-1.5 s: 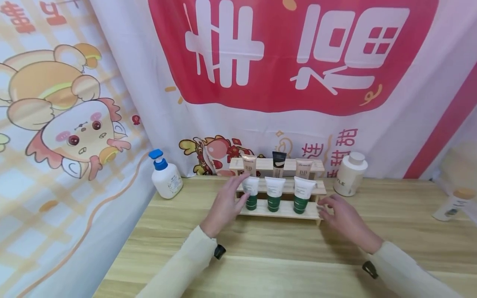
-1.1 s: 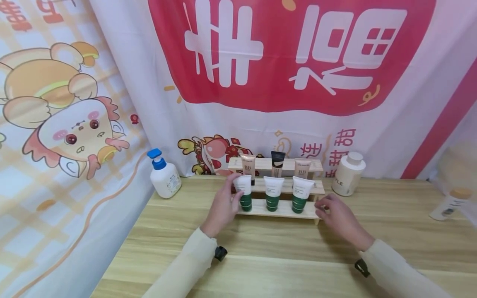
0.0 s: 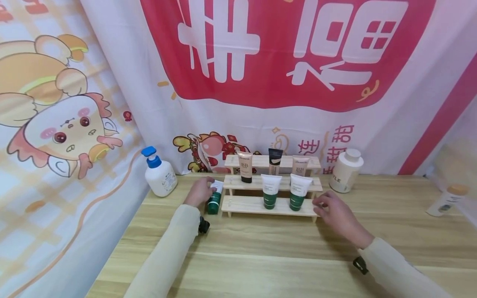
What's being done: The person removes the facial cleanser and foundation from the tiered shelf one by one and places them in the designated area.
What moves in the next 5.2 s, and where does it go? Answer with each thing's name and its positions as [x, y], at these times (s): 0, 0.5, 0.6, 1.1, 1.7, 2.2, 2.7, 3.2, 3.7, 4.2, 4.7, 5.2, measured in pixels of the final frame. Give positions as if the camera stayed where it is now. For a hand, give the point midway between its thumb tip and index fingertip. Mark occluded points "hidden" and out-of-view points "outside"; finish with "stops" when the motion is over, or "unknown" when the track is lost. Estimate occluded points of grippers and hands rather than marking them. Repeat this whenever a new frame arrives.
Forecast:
white and green cleanser tube: [271, 191] [271, 191] [271, 191] [271, 191] [271, 193] [232, 188] [197, 197] stops
left hand: [212, 185] [209, 180] [213, 175] [264, 183] [266, 183] [226, 178] [194, 183] [195, 185] [195, 188] [200, 175] [262, 174] [293, 183]

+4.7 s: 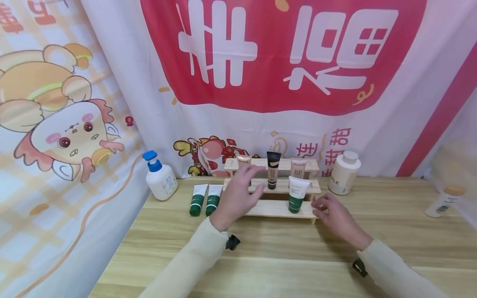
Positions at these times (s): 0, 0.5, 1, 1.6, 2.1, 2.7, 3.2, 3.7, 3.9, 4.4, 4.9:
white and green cleanser tube: [297, 195] [297, 195] [297, 195] [296, 197] [260, 192] [182, 199] [179, 207] [181, 204] [180, 204] [182, 198] [181, 199]
left hand: [261, 176] [291, 185] [292, 186] [292, 187] [255, 181] [180, 183] [177, 192] [176, 207] [175, 207] [178, 200] [208, 174]

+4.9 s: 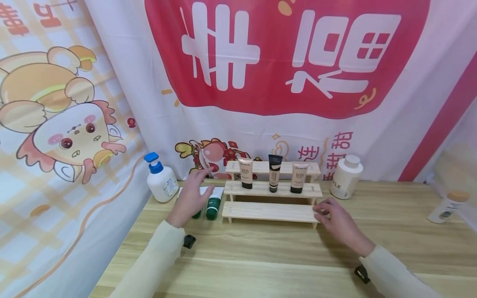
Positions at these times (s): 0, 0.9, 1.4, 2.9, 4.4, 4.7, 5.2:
beige BB cream tube: [246, 173] [243, 176] [216, 208] [207, 247] stops
black and beige foundation tube: [274, 173] [274, 173] [274, 173] [274, 173] [276, 173] [275, 175] [231, 193]
left hand: [210, 177] [238, 168] [215, 193] [213, 218] [274, 164] [273, 164] [229, 177]

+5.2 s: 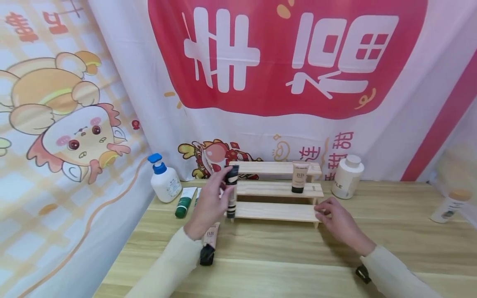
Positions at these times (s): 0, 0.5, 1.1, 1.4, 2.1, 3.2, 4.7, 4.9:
black and beige foundation tube: [232, 192] [194, 238] [191, 244] stops
beige BB cream tube: [300, 178] [300, 178] [300, 178] [300, 178] [300, 178] [300, 178] [278, 183] [258, 185]
left hand: [230, 177] [198, 217] [193, 226] [192, 226] [206, 201] [292, 170] [275, 172] [256, 174]

